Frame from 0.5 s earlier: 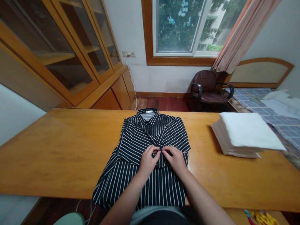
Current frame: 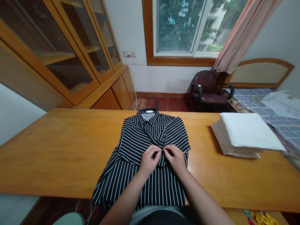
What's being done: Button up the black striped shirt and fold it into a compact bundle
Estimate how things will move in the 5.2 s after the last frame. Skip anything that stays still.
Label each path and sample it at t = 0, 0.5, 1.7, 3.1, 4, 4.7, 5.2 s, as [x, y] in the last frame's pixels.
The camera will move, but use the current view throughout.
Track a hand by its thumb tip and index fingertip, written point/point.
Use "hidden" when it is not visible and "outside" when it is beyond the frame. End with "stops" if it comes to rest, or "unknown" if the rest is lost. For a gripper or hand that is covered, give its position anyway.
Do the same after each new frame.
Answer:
left hand: [160, 152]/[162, 152] [160, 153]/[163, 150] [76, 143]/[69, 140] [139, 141]/[136, 132] [147, 157]/[145, 142] [148, 152]/[150, 145] [143, 148]/[146, 142]
right hand: [166, 150]/[163, 151] [166, 151]/[164, 152] [171, 165]/[168, 152] [178, 150]/[178, 138] [189, 147]/[182, 137] [167, 137]/[166, 129] [173, 128]/[174, 121]

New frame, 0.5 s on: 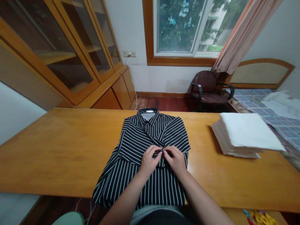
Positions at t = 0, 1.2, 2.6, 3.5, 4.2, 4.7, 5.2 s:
left hand: [160, 153]/[163, 150] [77, 143]/[70, 139] [139, 141]/[136, 132] [147, 157]/[145, 142] [148, 152]/[150, 145] [143, 148]/[146, 142] [162, 152]/[163, 141]
right hand: [166, 151]/[164, 152] [171, 165]/[167, 152] [178, 150]/[178, 138] [189, 147]/[182, 137] [167, 137]/[166, 129] [173, 128]/[174, 121] [166, 136]/[167, 128]

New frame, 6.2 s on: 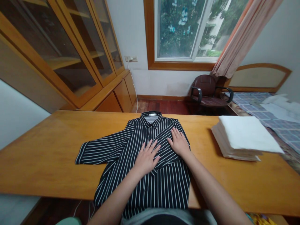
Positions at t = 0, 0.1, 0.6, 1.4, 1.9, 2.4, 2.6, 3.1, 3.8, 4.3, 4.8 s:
left hand: [160, 156]/[162, 145] [160, 156]/[161, 145] [146, 130]/[145, 124] [144, 124]/[139, 120] [143, 123]/[138, 118] [149, 141]/[147, 133] [146, 145]/[144, 136] [125, 139]/[128, 136] [89, 146]/[82, 142] [148, 157]/[155, 149] [122, 156]/[128, 145]
right hand: [168, 138]/[171, 130] [171, 136]/[174, 128] [161, 130]/[163, 124] [164, 127]/[166, 120] [160, 135]/[163, 127] [166, 133]/[167, 127] [173, 137]/[172, 131] [171, 140]/[171, 133] [171, 140]/[171, 134] [171, 140]/[170, 134] [161, 145]/[161, 142]

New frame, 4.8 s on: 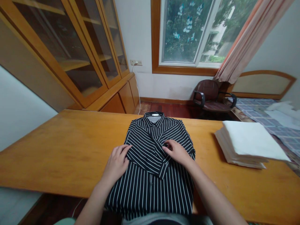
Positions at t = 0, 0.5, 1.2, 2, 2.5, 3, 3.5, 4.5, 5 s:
black striped shirt: [151, 164] [151, 164] [151, 164] [152, 164] [152, 164] [151, 164] [151, 164] [157, 162] [159, 161]
left hand: [125, 157]/[132, 146] [124, 149]/[127, 142] [124, 135]/[129, 133] [129, 122]/[129, 123] [137, 128]/[139, 127] [139, 134]/[138, 127] [137, 133]/[135, 126] [140, 133]/[140, 125] [148, 135]/[149, 128]
right hand: [164, 148]/[164, 144] [162, 147]/[160, 140] [154, 154]/[153, 143] [153, 155]/[153, 141] [157, 148]/[156, 138] [147, 158]/[146, 147] [154, 161]/[154, 148] [171, 148]/[172, 139] [171, 163]/[175, 151]

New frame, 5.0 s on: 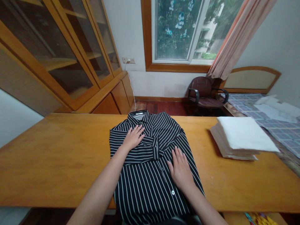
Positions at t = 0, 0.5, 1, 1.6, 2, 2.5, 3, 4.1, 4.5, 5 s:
black striped shirt: [157, 161] [156, 161] [153, 161] [150, 157] [144, 153] stops
left hand: [144, 135]/[145, 128] [131, 143]/[126, 137] [125, 146]/[119, 145] [128, 138]/[127, 132] [121, 136]/[119, 131] [120, 137]/[118, 132] [119, 138]/[117, 133] [119, 138]/[117, 133] [124, 131]/[124, 126] [136, 125]/[135, 120]
right hand: [169, 162]/[172, 150] [164, 146]/[161, 137] [179, 146]/[176, 141] [191, 140]/[193, 143] [186, 134]/[186, 141] [186, 131]/[186, 126] [180, 142]/[179, 138] [189, 123]/[188, 121] [186, 121]/[189, 120] [189, 122]/[189, 120]

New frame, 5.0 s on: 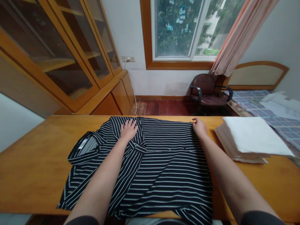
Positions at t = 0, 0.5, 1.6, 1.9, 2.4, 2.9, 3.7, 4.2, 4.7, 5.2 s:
black striped shirt: [144, 154] [143, 155] [145, 153] [147, 152] [144, 147] [145, 148] [146, 149] [146, 148] [146, 151] [146, 154]
left hand: [137, 126]/[136, 121] [150, 125]/[149, 120] [151, 133]/[151, 126] [146, 149]/[146, 139] [143, 142]/[144, 134] [152, 162]/[151, 161] [155, 184]/[152, 188] [155, 186]/[152, 190] [154, 191]/[150, 195] [155, 177]/[155, 178]
right hand: [192, 122]/[192, 120] [158, 132]/[160, 125] [181, 151]/[181, 141] [183, 143]/[182, 134] [175, 153]/[174, 142] [205, 158]/[205, 153] [214, 170]/[208, 161] [208, 168]/[203, 155] [216, 178]/[212, 172] [205, 150]/[204, 149]

